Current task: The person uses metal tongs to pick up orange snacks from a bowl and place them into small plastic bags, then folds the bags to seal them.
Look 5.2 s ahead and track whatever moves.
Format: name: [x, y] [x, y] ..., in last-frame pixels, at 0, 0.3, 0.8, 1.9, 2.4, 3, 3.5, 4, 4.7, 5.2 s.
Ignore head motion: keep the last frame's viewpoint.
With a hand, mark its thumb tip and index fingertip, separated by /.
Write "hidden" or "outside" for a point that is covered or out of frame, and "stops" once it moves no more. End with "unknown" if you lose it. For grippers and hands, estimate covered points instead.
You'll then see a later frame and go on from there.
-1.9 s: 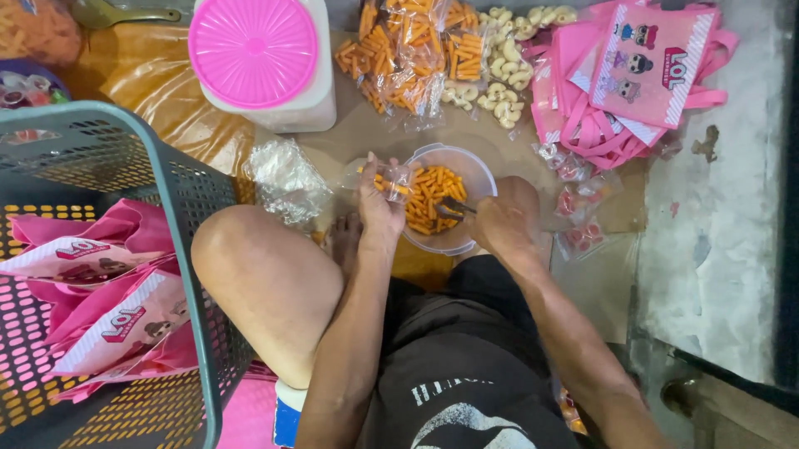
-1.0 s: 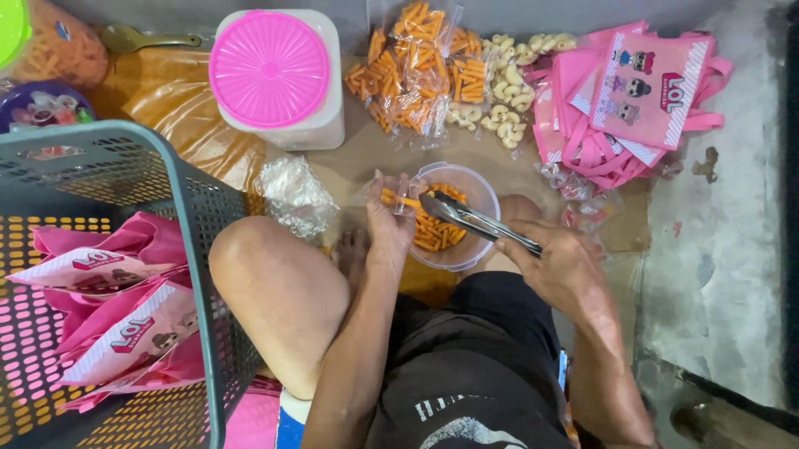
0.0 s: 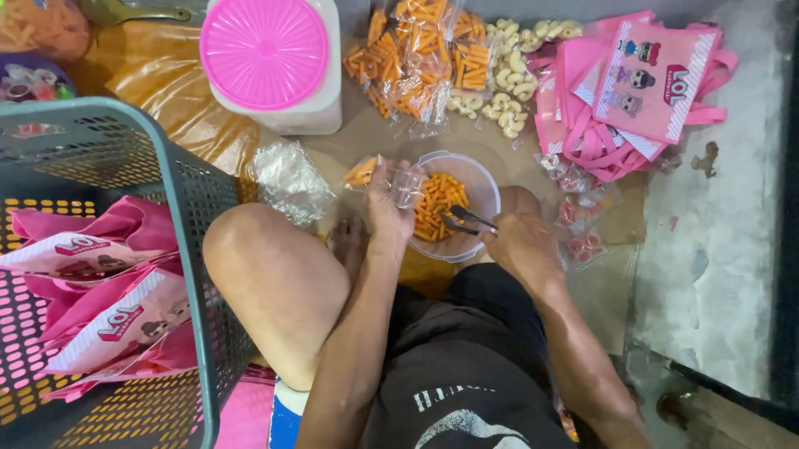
metal tongs: [472, 222] [451, 210] [503, 239] [453, 222] [459, 222] [446, 215] [500, 227] [462, 224] [454, 218] [461, 223]
left hand: [382, 159]/[390, 166] [380, 161]/[388, 169] [385, 160]/[393, 165] [381, 160]/[388, 165] [353, 163]/[376, 162] [344, 180]/[380, 156] [368, 161]/[391, 156] [374, 166]/[384, 165] [365, 170]/[407, 156] [360, 167]/[394, 157]
right hand: [485, 233]/[496, 234] [461, 220]/[467, 222] [517, 253]/[517, 238] [464, 236]/[474, 229] [472, 233]/[484, 229] [465, 237]/[465, 221] [516, 255]/[522, 236] [490, 242]/[493, 241] [469, 241]/[473, 219] [477, 249]/[484, 224]

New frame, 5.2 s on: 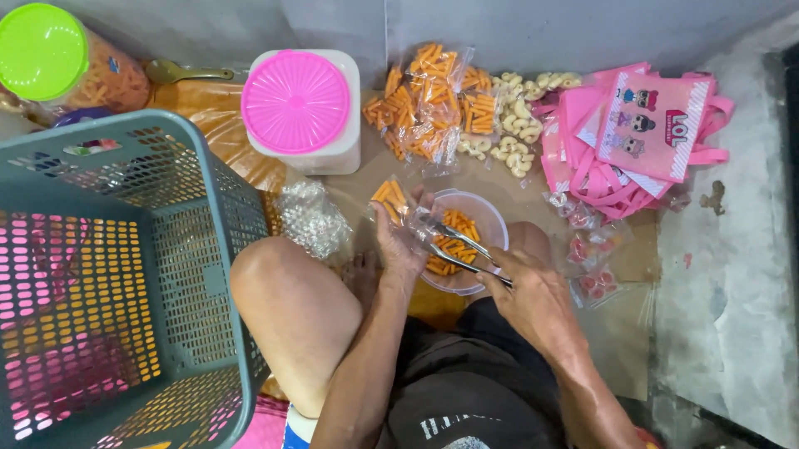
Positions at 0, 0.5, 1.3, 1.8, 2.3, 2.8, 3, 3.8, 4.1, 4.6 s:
metal tongs: [464, 251] [492, 254] [456, 242] [489, 244] [450, 238] [471, 242] [459, 243] [448, 238] [453, 235] [452, 242]
small clear bag of orange snacks: [398, 203] [395, 207] [380, 211] [378, 214] [385, 212] [377, 211] stops
left hand: [373, 201]/[405, 192] [404, 203]/[414, 193] [382, 200]/[389, 205] [369, 199]/[381, 205] [378, 193]/[393, 200] [384, 202]/[383, 201] [379, 205]/[381, 203] [391, 199]/[390, 204] [391, 202]/[373, 200] [392, 202]/[375, 200]
right hand: [480, 276]/[486, 252] [509, 278]/[518, 259] [468, 256]/[473, 250] [502, 261]/[504, 250] [464, 260]/[467, 237] [488, 260]/[487, 245] [477, 254]/[477, 251] [464, 261]/[468, 245] [471, 256]/[476, 236] [464, 260]/[467, 244]

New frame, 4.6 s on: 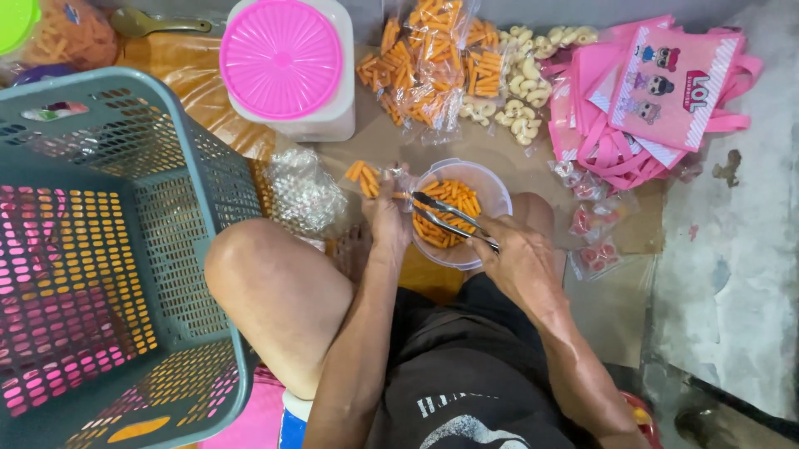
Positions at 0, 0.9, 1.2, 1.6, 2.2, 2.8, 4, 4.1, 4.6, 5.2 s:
metal tongs: [456, 220] [449, 211] [468, 208] [439, 206] [464, 219] [451, 210] [488, 234] [488, 232] [453, 220] [471, 226]
left hand: [390, 173]/[371, 170] [396, 172]/[401, 171] [378, 176]/[384, 171] [379, 178]/[379, 173] [378, 171]/[387, 165] [396, 170]/[402, 162] [377, 176]/[383, 174] [377, 175]/[386, 173] [399, 173]/[400, 170] [389, 174]/[388, 165]
right hand: [468, 239]/[472, 221] [465, 236]/[471, 216] [480, 228]/[484, 215] [457, 218]/[452, 210] [486, 243]/[490, 229] [468, 234]/[472, 218] [509, 253]/[510, 237] [504, 254]/[506, 232] [471, 240]/[476, 220] [491, 238]/[496, 232]

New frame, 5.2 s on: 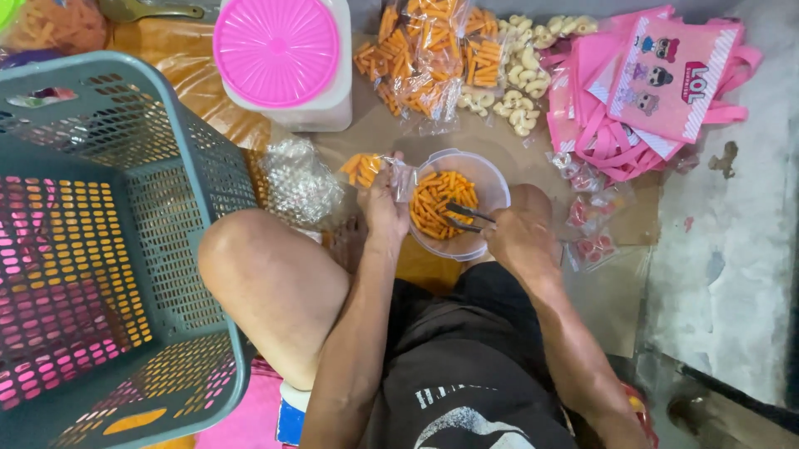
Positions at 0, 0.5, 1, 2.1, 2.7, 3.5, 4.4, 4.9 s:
metal tongs: [468, 218] [461, 217] [459, 209] [461, 225] [493, 230] [468, 198] [481, 202] [441, 223]
small clear bag of orange snacks: [373, 172] [373, 174] [385, 172] [374, 175] [371, 176] [394, 176] [385, 176] [380, 176]
left hand: [386, 166]/[385, 157] [384, 166]/[378, 163] [383, 163]/[394, 157] [373, 163]/[378, 161] [371, 161]/[375, 165] [398, 164]/[408, 168] [394, 159]/[393, 160] [388, 158]/[388, 161]
right hand: [489, 230]/[493, 224] [483, 224]/[490, 220] [478, 229]/[483, 217] [481, 237]/[486, 228] [510, 252]/[511, 232] [485, 227]/[488, 207] [489, 227]/[499, 208] [455, 233]/[464, 231]

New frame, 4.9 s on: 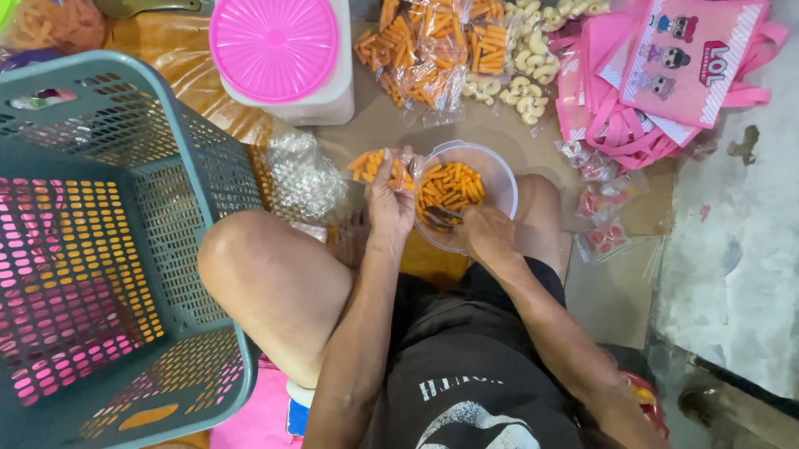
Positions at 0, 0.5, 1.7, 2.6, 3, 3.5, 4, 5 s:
metal tongs: [446, 218] [482, 214] [487, 234] stops
small clear bag of orange snacks: [383, 171] [381, 170] [410, 163] [520, 184] [506, 225] [492, 232] [499, 227] [499, 237]
left hand: [391, 153]/[392, 155] [378, 152]/[383, 156] [406, 144]/[417, 145] [422, 173]/[487, 126] [510, 201]/[514, 188] [485, 202]/[468, 173] [484, 206]/[468, 174] [493, 215]/[482, 177]
right hand: [461, 227]/[470, 225] [501, 224]/[502, 219] [509, 237]/[522, 218] [581, 167]/[576, 153] [544, 212]/[556, 175] [534, 210]/[542, 190] [530, 210]/[545, 193] [515, 225]/[532, 208]

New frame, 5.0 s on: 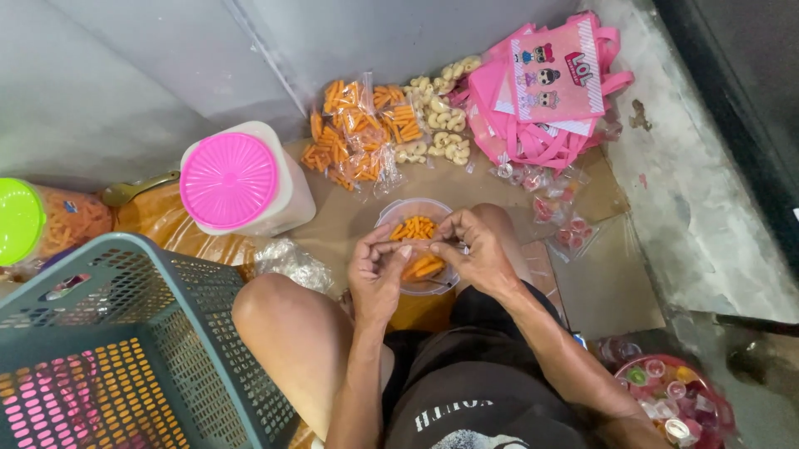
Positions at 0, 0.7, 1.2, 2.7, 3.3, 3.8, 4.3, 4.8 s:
small clear bag of orange snacks: [422, 263] [423, 265] [418, 265] [445, 271] [449, 257] [576, 90] [377, 74] [377, 74]
left hand: [406, 248]/[386, 222] [414, 252]/[401, 233] [403, 249]/[396, 246] [445, 263]/[430, 236] [443, 234]/[438, 217] [387, 196]/[373, 180] [240, 250]/[226, 244] [284, 261]/[264, 272]
right hand: [434, 250]/[441, 231] [423, 255]/[427, 241] [430, 260]/[436, 248] [451, 255]/[450, 249] [460, 250]/[455, 237] [576, 94]/[586, 90] [428, 150]/[438, 129] [439, 227]/[452, 213]

